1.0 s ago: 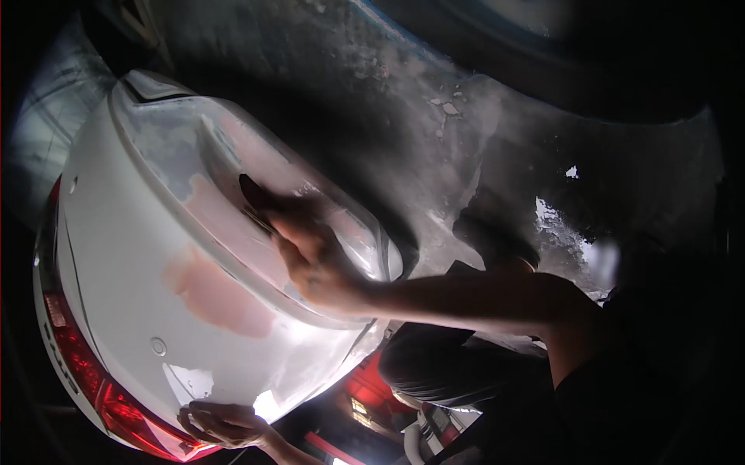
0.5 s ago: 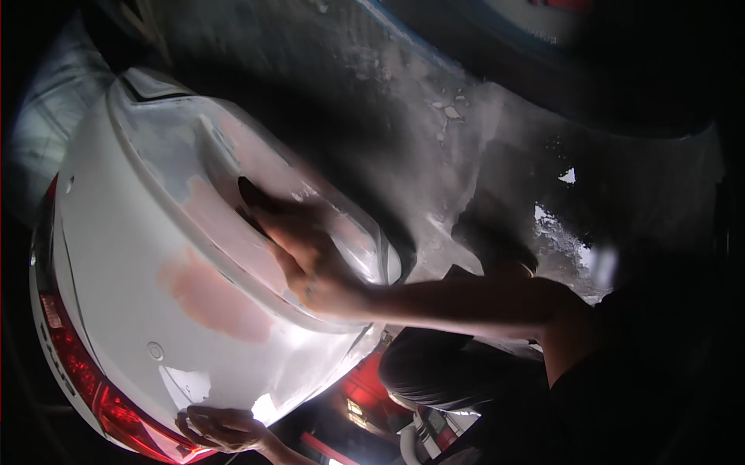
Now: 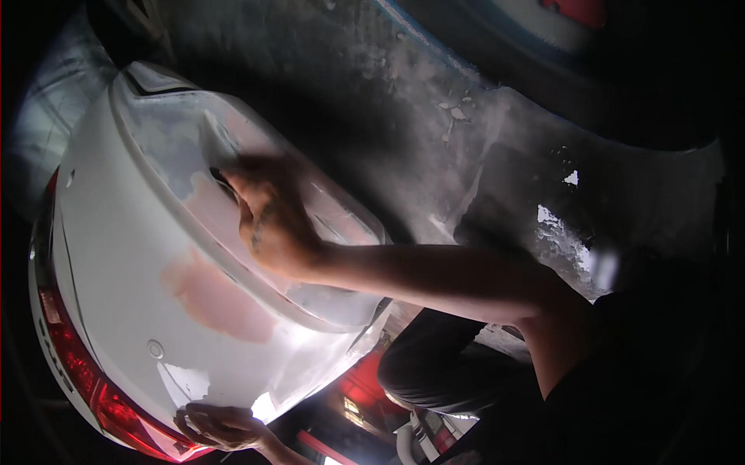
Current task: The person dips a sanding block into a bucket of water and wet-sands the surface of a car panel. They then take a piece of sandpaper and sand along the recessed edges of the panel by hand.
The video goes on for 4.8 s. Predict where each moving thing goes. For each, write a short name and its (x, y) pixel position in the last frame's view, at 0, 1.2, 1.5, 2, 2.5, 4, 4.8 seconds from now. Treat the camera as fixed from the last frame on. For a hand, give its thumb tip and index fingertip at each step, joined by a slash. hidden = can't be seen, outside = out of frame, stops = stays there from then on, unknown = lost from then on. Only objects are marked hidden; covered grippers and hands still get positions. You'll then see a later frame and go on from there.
folded gray sandpaper: (223, 181) (221, 179) (213, 172) (198, 144) (224, 181) (228, 177) (250, 215)
right hand: (251, 195)/(231, 172) (233, 204)/(224, 173) (228, 194)/(221, 173) (218, 169)/(215, 156) (233, 178)/(224, 155) (246, 172)/(246, 170) (266, 217)/(243, 185)

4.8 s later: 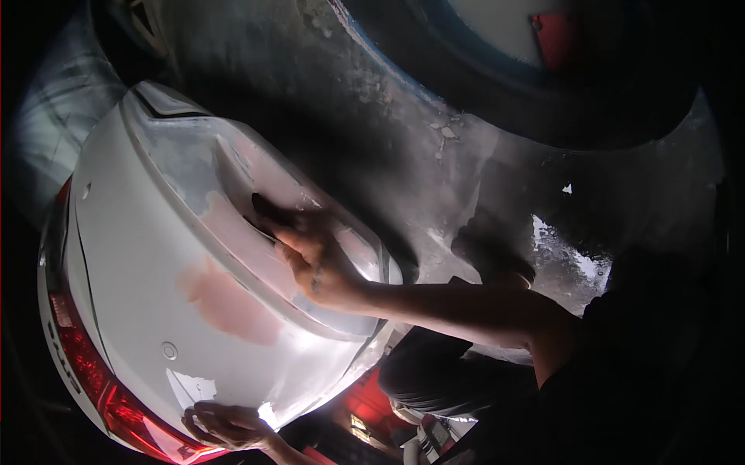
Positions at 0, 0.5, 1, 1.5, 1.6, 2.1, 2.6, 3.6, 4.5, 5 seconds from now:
folded gray sandpaper: (261, 229) (252, 208) (264, 191) (273, 216) (276, 220) (281, 229) (272, 227) (247, 220) (216, 164) (226, 194)
right hand: (274, 231)/(255, 203) (273, 225)/(264, 217) (283, 191)/(268, 188) (285, 227)/(276, 236) (284, 226)/(279, 237) (290, 232)/(278, 232) (284, 235)/(272, 230) (261, 231)/(248, 210) (239, 170)/(229, 155) (236, 210)/(227, 192)

